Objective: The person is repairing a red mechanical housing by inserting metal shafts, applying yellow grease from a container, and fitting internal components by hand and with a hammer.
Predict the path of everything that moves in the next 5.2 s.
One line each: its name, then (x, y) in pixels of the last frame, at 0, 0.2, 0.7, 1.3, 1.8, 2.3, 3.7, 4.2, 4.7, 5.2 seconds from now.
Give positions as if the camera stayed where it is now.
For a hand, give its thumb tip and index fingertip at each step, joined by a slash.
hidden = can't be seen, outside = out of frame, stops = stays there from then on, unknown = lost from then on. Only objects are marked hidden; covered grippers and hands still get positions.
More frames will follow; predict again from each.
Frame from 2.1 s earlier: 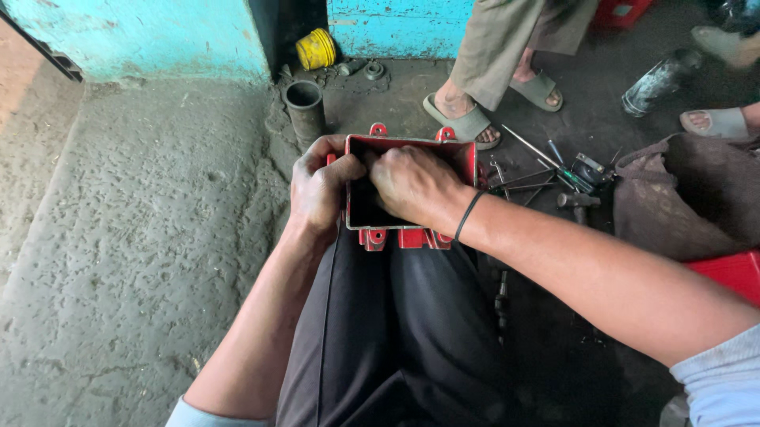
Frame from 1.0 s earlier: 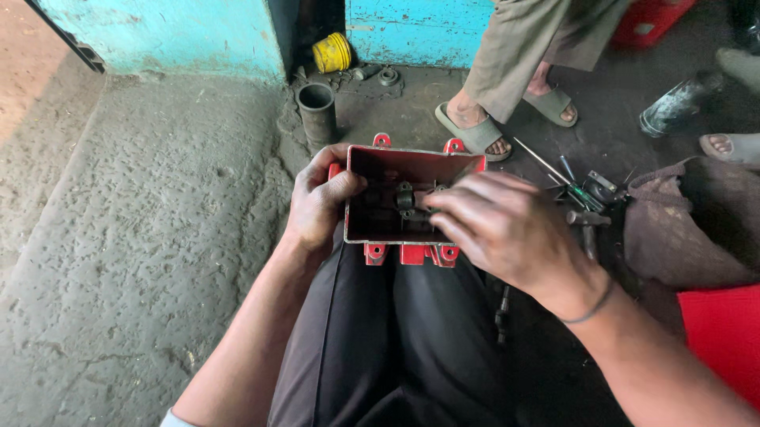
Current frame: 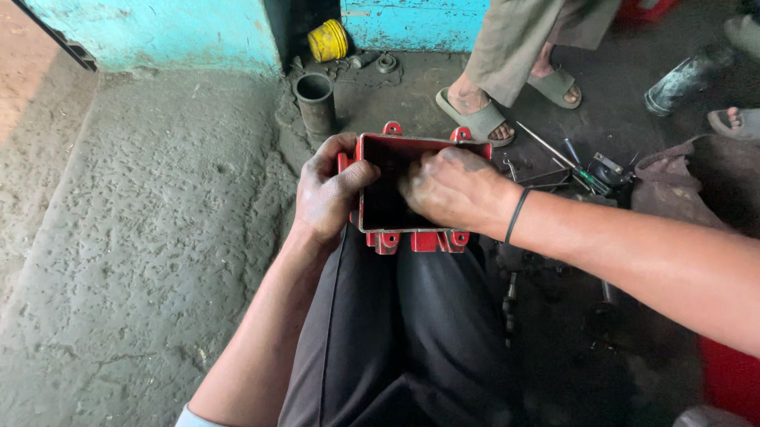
red metal pump housing: (420, 187) (421, 187) (425, 188) (426, 189) (426, 190) (425, 189) (410, 202) (413, 199) stops
left hand: (372, 170)/(372, 144) (373, 168)/(371, 144) (372, 171)/(373, 145) (377, 169)/(375, 146) (377, 168)/(376, 145) (375, 168)/(375, 144) (345, 190)/(354, 152) (354, 187)/(353, 148) stops
right hand: (418, 191)/(415, 182) (417, 192)/(425, 189) (467, 192)/(455, 159) (404, 187)/(416, 190) (399, 189)/(408, 193) (395, 205)/(415, 193) (582, 158)/(571, 158) (527, 182)/(515, 173) (516, 176)/(512, 140) (540, 180)/(524, 153)

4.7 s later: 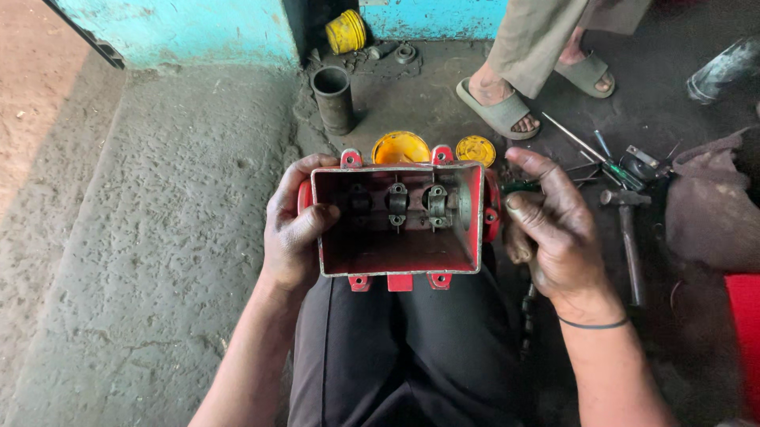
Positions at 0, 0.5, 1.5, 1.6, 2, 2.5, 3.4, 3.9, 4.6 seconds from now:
red metal pump housing: (399, 219) (402, 221) (421, 209) (421, 208) (428, 202) (380, 239) (352, 254) (353, 248) (366, 238)
left hand: (331, 214)/(333, 166) (331, 215)/(333, 164) (360, 197)/(358, 158) (360, 196)/(359, 159) (367, 198)/(365, 155) (313, 239)/(304, 178) (279, 242)/(278, 202) (276, 241)/(277, 211) (296, 240)/(286, 208)
right hand: (512, 196)/(510, 154) (540, 199)/(524, 168) (495, 229)/(491, 213) (498, 228)/(497, 205) (494, 219)/(517, 150) (554, 208)/(541, 177) (487, 238)/(439, 228) (472, 273)/(442, 242) (501, 243)/(496, 230)

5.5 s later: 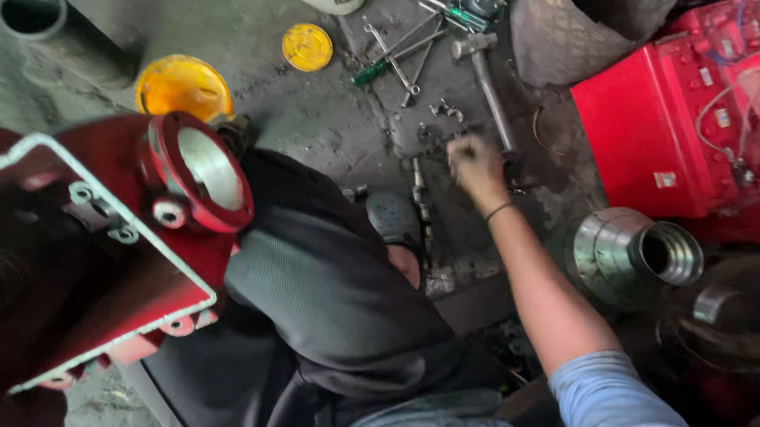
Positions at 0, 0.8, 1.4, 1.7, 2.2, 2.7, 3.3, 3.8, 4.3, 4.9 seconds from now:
red metal pump housing: hidden (196, 188) (151, 198) (102, 239) (134, 242) (128, 234) (134, 217) (101, 254) (120, 254) (9, 333)
right hand: (451, 152)/(449, 150) (416, 221)/(426, 220) (387, 169)/(396, 164) (333, 123)/(335, 116) (151, 80)/(127, 97) (153, 72)/(129, 87) (188, 166)/(152, 98) (267, 63)/(170, 110) (243, 182)/(196, 120) (331, 41)/(303, 70)

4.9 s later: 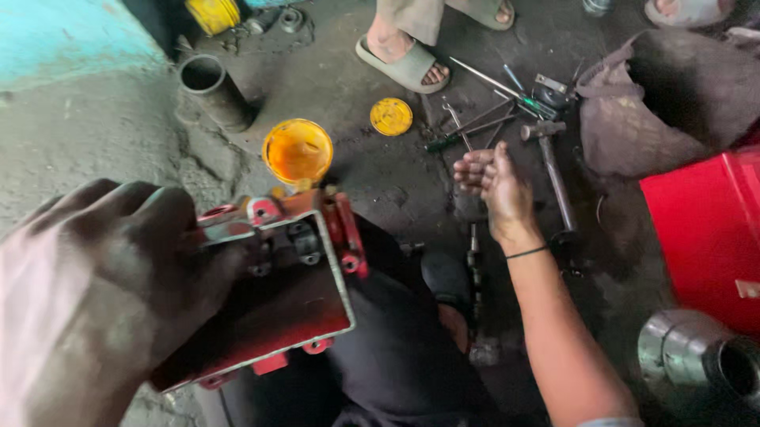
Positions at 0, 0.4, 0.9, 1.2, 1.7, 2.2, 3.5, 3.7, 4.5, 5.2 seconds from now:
red metal pump housing: (267, 291) (281, 265) (340, 233) (326, 236) (285, 183) (322, 252) (380, 225) stops
claw hammer: (410, 250) (444, 238) (474, 227) (489, 222) (692, 406) outside (477, 374) (534, 390) (564, 395) (504, 391)
left hand: (230, 250)/(182, 246) (218, 234)/(211, 202) (267, 274)/(235, 187) (254, 282)/(218, 190) (201, 90)/outside (332, 171)/(387, 140) (451, 194)/(439, 191) (452, 194)/(440, 191) (459, 196)/(443, 194) (462, 200)/(443, 197)
right hand: (499, 148)/(464, 162) (419, 248)/(424, 251) (434, 251)/(440, 251) (483, 215)/(491, 205) (577, 210)/(568, 181) (543, 330)/(510, 300) (493, 324)/(490, 322) (516, 325)/(504, 301) (547, 323)/(531, 303) (513, 334)/(502, 301)

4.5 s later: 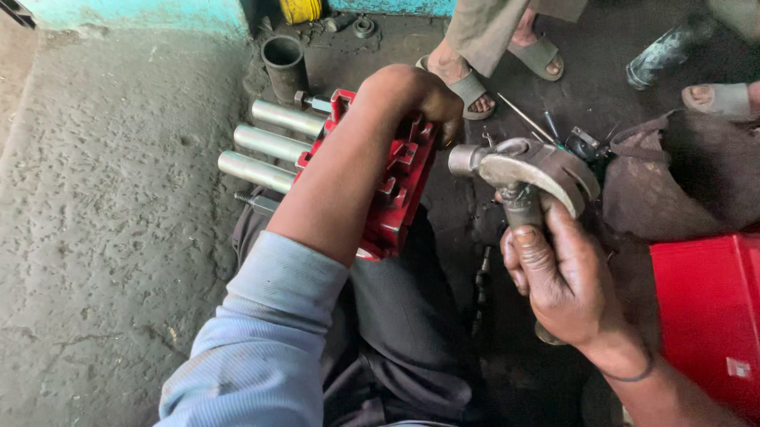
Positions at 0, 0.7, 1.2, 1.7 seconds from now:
claw hammer: (522, 202) (475, 238) (456, 245) (464, 235)
right hand: (511, 238)/(499, 227) (482, 255)/(474, 232) (468, 262)/(465, 235) (473, 260)/(469, 239)

